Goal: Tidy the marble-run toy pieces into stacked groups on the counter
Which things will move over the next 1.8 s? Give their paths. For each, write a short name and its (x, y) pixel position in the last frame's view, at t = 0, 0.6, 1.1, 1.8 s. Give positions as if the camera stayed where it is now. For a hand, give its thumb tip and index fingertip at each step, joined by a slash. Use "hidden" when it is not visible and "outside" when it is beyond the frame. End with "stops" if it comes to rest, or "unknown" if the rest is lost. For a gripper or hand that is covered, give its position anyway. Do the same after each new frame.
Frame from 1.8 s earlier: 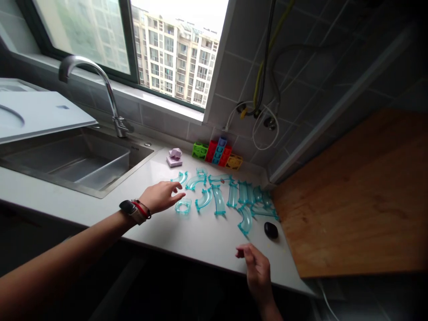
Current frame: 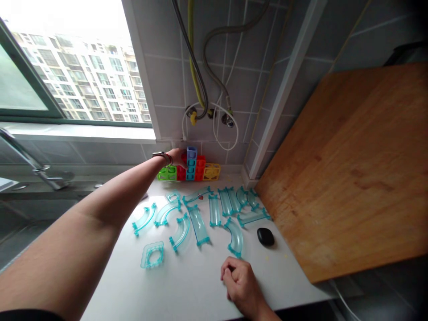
yellow cube block: (215, 171) (215, 171) (215, 171) (215, 181)
left hand: (188, 170)/(189, 156) (190, 168)/(188, 163) (188, 178)/(184, 154) (187, 182)/(181, 170)
right hand: (225, 269)/(227, 296) (223, 269)/(225, 294) (213, 177)/(212, 177) (207, 176)/(212, 169)

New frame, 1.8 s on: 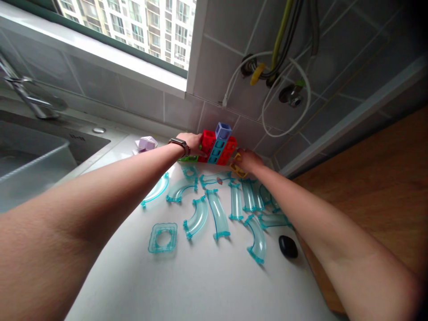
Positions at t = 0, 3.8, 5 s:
yellow cube block: (239, 166) (313, 290) (321, 296)
right hand: (231, 158)/(237, 152) (314, 294)/(314, 277) (260, 305)/(250, 294)

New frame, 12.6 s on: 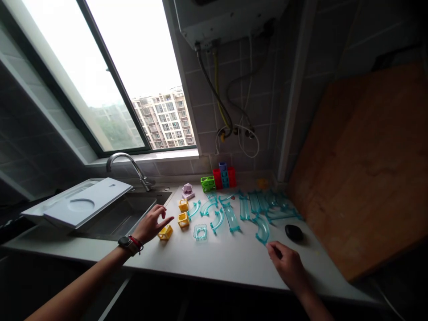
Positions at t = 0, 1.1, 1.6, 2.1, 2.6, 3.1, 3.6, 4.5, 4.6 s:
pair of green cube blocks: (211, 183) (213, 184) (210, 183) (215, 187) (230, 242) (237, 251) (250, 262) (257, 258) (257, 258)
green cube block: (204, 182) hidden hidden (205, 182) (215, 236) (221, 243) (234, 248) (240, 253) (240, 253)
green cube block: (205, 188) hidden hidden (205, 192) (218, 255) (223, 263) (233, 268) (239, 262) (239, 262)
left hand: (172, 218)/(165, 219) (212, 184)/(213, 179) (212, 181)/(211, 177) (212, 189)/(208, 182) (226, 246)/(221, 233) (231, 248)/(229, 241) (244, 255)/(238, 238) (245, 267)/(245, 251) (245, 267)/(245, 251)
right hand: (268, 248)/(267, 253) (277, 244)/(272, 248) (279, 243)/(275, 248) (279, 244)/(275, 247) (276, 247)/(274, 248) (262, 257)/(260, 255) (260, 267)/(255, 258) (267, 262)/(258, 247) (266, 262)/(258, 246)

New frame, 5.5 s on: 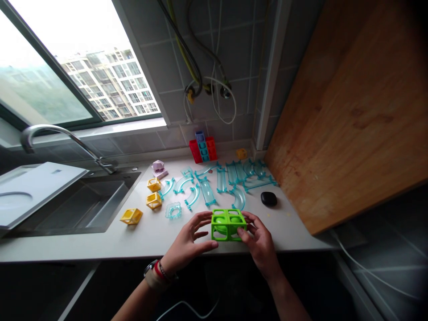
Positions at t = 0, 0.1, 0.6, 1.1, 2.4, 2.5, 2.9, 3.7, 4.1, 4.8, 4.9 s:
pair of green cube blocks: (236, 225) (234, 225) (232, 225) (230, 227) (243, 228) (245, 225) (244, 223) (243, 225) (239, 228) stops
green cube block: (220, 218) (217, 218) (215, 216) (214, 218) (211, 220) (208, 220) (198, 222) (201, 219) stops
green cube block: (220, 231) (218, 232) (215, 232) (212, 234) (199, 233) (197, 232) (195, 237) (201, 233) (201, 234) (205, 237) (207, 241)
left hand: (218, 244)/(215, 216) (216, 239)/(213, 215) (218, 241)/(211, 210) (210, 247)/(216, 214) (203, 235)/(208, 215) (199, 233)/(205, 215) (189, 250)/(203, 224) (199, 243)/(203, 217) (198, 244)/(203, 216) (201, 235)/(197, 211) (203, 237)/(197, 211)
right hand: (238, 229)/(241, 213) (237, 230)/(240, 214) (232, 237)/(237, 218) (226, 245)/(230, 215) (256, 234)/(244, 215) (258, 232)/(245, 216) (259, 230)/(243, 224) (250, 232)/(244, 213) (244, 236)/(241, 216) stops

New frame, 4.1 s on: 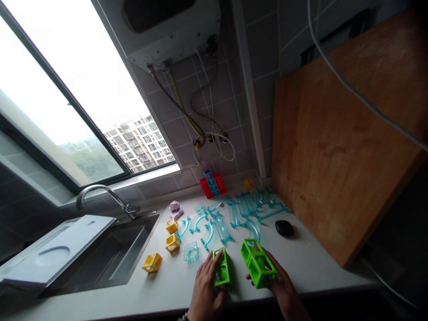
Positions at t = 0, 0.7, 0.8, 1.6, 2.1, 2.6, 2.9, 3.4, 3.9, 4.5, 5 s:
pair of green cube blocks: (258, 263) (257, 262) (258, 262) (262, 259) (258, 260) (260, 260) (259, 260) (257, 261) (219, 226) (242, 249) (244, 249)
green cube block: (220, 259) (220, 257) (219, 256) (211, 237) (217, 242) (217, 242) (217, 242) (216, 251) (217, 264) (185, 219) hidden
green cube block: (223, 276) (226, 279) (229, 284) (213, 270) (182, 249) (192, 235) (194, 233) (195, 235) (195, 242) (180, 207) (194, 199)
left hand: (221, 289)/(222, 253) (222, 276)/(215, 248) (225, 279)/(215, 248) (210, 259)/(207, 234) (190, 241)/(198, 232) (197, 232)/(205, 230) (199, 232)/(207, 230) (203, 234)/(216, 236) (202, 242)/(215, 239) (182, 206)/(187, 211) (193, 194)/(190, 193)
right hand: (264, 272)/(258, 250) (262, 273)/(258, 249) (263, 272)/(258, 248) (265, 273)/(260, 250) (264, 272)/(258, 249) (265, 270)/(260, 249) (264, 271)/(258, 250) (263, 272)/(257, 252) (228, 228)/(223, 226) (256, 250)/(243, 247) (258, 250)/(244, 242)

